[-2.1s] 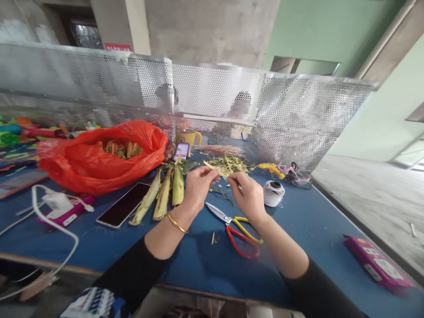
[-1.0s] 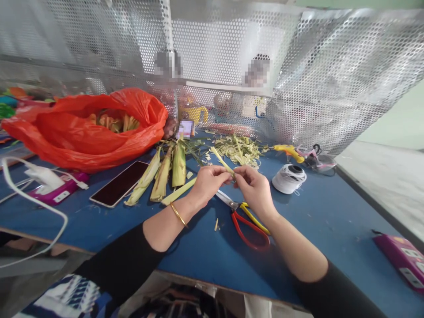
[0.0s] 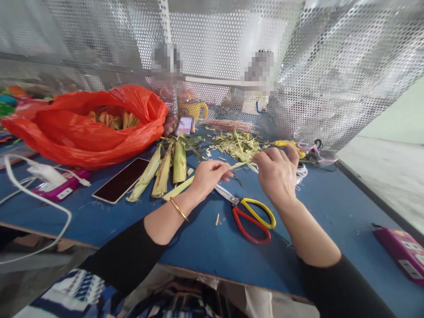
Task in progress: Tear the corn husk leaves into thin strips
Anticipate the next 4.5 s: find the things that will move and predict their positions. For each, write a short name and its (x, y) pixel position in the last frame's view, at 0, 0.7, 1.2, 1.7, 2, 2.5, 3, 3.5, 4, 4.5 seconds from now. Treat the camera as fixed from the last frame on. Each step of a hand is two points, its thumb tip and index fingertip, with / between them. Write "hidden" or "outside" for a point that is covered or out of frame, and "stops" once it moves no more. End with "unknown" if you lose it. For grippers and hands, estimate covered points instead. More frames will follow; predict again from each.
narrow green corn husk strip: (241, 163) (232, 184) (234, 159) (223, 154) (226, 156) (227, 159) (222, 159) (223, 142) stops
long green corn husk leaf: (179, 188) (179, 188) (179, 188) (179, 188) (179, 188) (179, 188) (179, 188) (179, 188) (186, 185) (213, 164)
left hand: (230, 166)/(234, 171) (237, 178)/(242, 182) (231, 173)/(229, 172) (229, 173)/(228, 171) (228, 170)/(228, 173) (229, 171)/(228, 175) (224, 164)/(221, 167) (216, 159)/(214, 155) (188, 178)/(186, 177) (203, 176)/(199, 172)
right hand: (261, 159)/(251, 163) (244, 166)/(237, 171) (227, 172)/(233, 180) (233, 180)/(231, 184) (231, 178)/(232, 184) (233, 175)/(233, 181) (230, 182)/(230, 183) (265, 150)/(265, 149) (235, 176)/(232, 174) (239, 171)/(236, 170)

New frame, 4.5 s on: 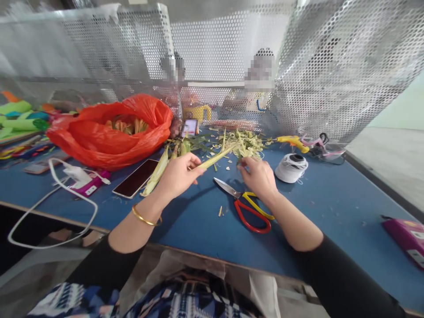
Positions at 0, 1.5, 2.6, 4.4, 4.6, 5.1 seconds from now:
red and yellow handled scissors: (242, 201) (243, 172) (230, 146) (244, 146) (247, 155) (229, 190)
long green corn husk leaf: (213, 160) (209, 137) (211, 147) (207, 139) (206, 132) (210, 142)
left hand: (205, 171)/(202, 168) (208, 152)/(210, 149) (210, 156)/(213, 152) (200, 151)/(205, 146) (200, 143)/(206, 146) (215, 154)/(213, 151)
right hand: (240, 167)/(237, 166) (239, 175)/(237, 171) (224, 134)/(224, 144) (237, 132)/(235, 143) (236, 153)/(239, 154) (220, 173)/(221, 171)

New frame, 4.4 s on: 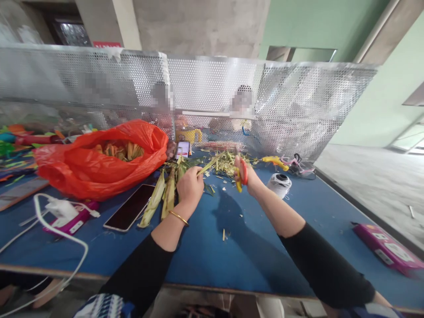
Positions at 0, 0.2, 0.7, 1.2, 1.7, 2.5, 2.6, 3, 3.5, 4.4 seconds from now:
red and yellow handled scissors: (240, 170) (243, 178) (230, 212) stops
long green corn husk leaf: (208, 165) (208, 160) (214, 169) (220, 174) stops
left hand: (199, 175)/(203, 170) (199, 168)/(204, 170) (214, 178)/(213, 175) (223, 180)/(220, 181) (225, 184)/(220, 182) (220, 182)/(220, 182) (219, 183)/(220, 183) (226, 183)/(222, 186) (225, 188)/(223, 184) (223, 185)/(221, 186)
right hand: (233, 158)/(231, 167) (233, 176)/(235, 177) (221, 196)/(221, 194) (222, 191)/(224, 198) (227, 188)/(228, 192) (231, 187)/(229, 187) (229, 187)/(228, 188) (226, 192)/(226, 189) (230, 185)/(233, 187) (228, 188)/(228, 190)

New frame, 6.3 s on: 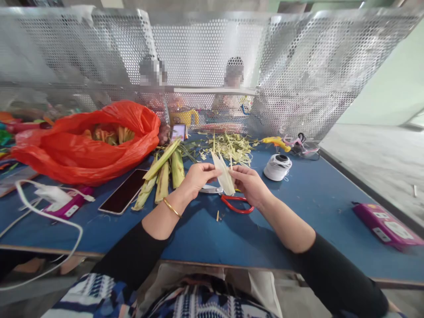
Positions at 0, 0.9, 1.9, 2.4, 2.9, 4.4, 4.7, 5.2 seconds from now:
pale white corn husk piece: (223, 174) (220, 171) (227, 169) (228, 168) (231, 166) (213, 158) (225, 165) (235, 162)
left hand: (225, 172)/(220, 173) (226, 170)/(223, 173) (220, 171)/(217, 174) (219, 171)/(218, 174) (231, 177)/(220, 179) (207, 160)/(206, 162) (221, 169)/(223, 175) (223, 173)/(225, 170)
right hand: (227, 171)/(229, 173) (227, 156)/(229, 161) (226, 164)/(229, 166) (221, 168)/(222, 171) (220, 172)/(221, 174) (253, 147)/(254, 151) (227, 158)/(224, 172) (229, 165)/(229, 165)

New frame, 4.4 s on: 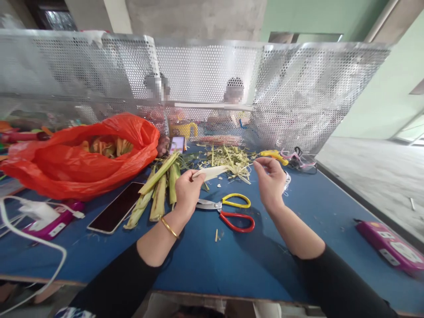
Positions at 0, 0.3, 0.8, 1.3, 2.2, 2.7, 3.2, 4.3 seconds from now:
pale white corn husk piece: (211, 172) (224, 180) (234, 177) (227, 187) (226, 202) (230, 192) (279, 161) (240, 193)
left hand: (205, 175)/(204, 176) (219, 185)/(222, 191) (222, 188)/(224, 185) (228, 184)/(219, 192) (222, 184)/(220, 188) (217, 180)/(213, 188) (206, 177)/(204, 184) (244, 201)/(237, 204)
right hand: (252, 163)/(252, 166) (226, 174)/(223, 187) (228, 180)/(228, 180) (225, 182)/(225, 184) (221, 185)/(226, 195) (230, 177)/(232, 186) (290, 149)/(287, 159) (241, 170)/(242, 173)

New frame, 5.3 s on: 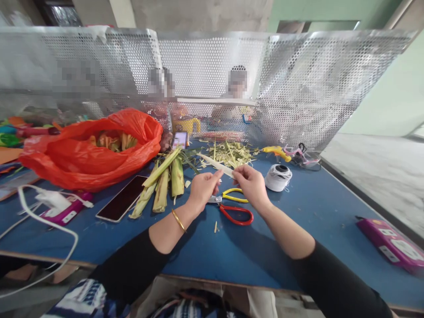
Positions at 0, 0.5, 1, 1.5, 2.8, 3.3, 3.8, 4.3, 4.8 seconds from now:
red and yellow handled scissors: (225, 202) (225, 202) (224, 204) (234, 178) (233, 180) (226, 204) stops
pale white corn husk piece: (221, 167) (212, 170) (202, 162) (196, 159) (201, 164) (221, 183) (220, 167) (218, 171) (217, 171)
left hand: (223, 172)/(219, 183) (215, 170)/(214, 175) (207, 165)/(204, 167) (199, 159)/(199, 162) (208, 164)/(206, 167) (223, 183)/(220, 175) (215, 165)/(209, 166) (231, 182)/(223, 187) (227, 181)/(223, 186)
right hand: (232, 174)/(233, 177) (235, 194)/(226, 184) (234, 210)/(220, 198) (229, 189)/(226, 175) (225, 183)/(227, 183) (227, 180)/(228, 181) (226, 175)/(232, 180) (231, 175)/(237, 179) (276, 153)/(273, 157)

